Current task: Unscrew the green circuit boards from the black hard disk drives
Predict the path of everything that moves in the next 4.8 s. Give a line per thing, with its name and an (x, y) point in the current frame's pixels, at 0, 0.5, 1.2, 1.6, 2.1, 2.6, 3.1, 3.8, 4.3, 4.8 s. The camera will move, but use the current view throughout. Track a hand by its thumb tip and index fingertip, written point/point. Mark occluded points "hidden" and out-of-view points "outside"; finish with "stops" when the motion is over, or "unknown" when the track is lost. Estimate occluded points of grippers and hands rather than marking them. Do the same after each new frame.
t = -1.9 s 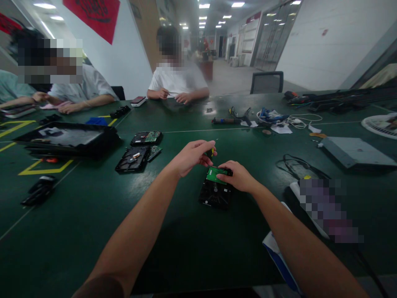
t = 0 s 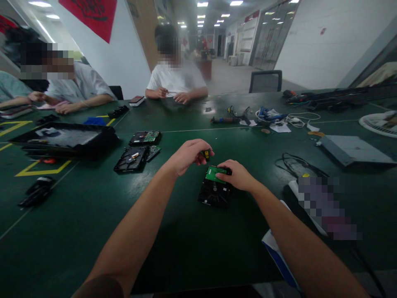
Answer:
black and yellow screwdriver: (206, 155) (207, 154) (210, 153) (212, 152) (210, 150) (209, 148) (210, 149) (224, 152) (248, 146) (249, 148)
black hard disk drive: (215, 189) (215, 189) (214, 189) (215, 189) (216, 189) (215, 189) (214, 190) (216, 191) (222, 189) (178, 198)
green circuit board: (215, 174) (215, 174) (215, 174) (214, 174) (215, 174) (215, 174) (215, 175) (217, 175) (219, 175) (179, 182)
left hand: (210, 147)/(212, 151) (209, 145)/(214, 149) (213, 144)/(217, 145) (215, 143)/(219, 143) (213, 141)/(215, 140) (210, 138)/(213, 137) (210, 138)/(213, 137) (224, 145)/(223, 143) (233, 202)/(208, 171) (181, 207)/(162, 183)
right hand: (217, 175)/(217, 169) (217, 175)/(216, 169) (217, 175)/(216, 169) (216, 175)/(216, 169) (217, 175)/(216, 170) (216, 173)/(217, 169) (217, 166)/(217, 171) (226, 159)/(226, 145) (246, 150)/(250, 140) (246, 151)/(249, 144)

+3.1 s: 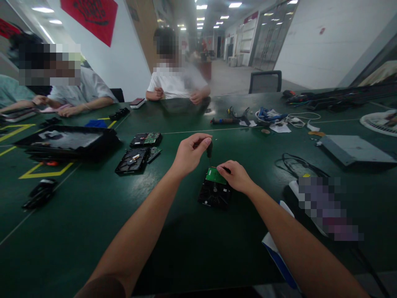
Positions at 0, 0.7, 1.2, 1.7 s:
black and yellow screwdriver: (210, 150) (223, 153) (248, 147) (249, 149)
black hard disk drive: (215, 190) (217, 191) (222, 190) (178, 199)
green circuit board: (215, 175) (217, 176) (219, 176) (179, 183)
left hand: (209, 139)/(212, 138) (223, 146)/(223, 144) (234, 203)/(208, 172) (181, 208)/(163, 185)
right hand: (218, 167)/(217, 172) (226, 160)/(225, 146) (246, 150)/(250, 141) (246, 152)/(249, 144)

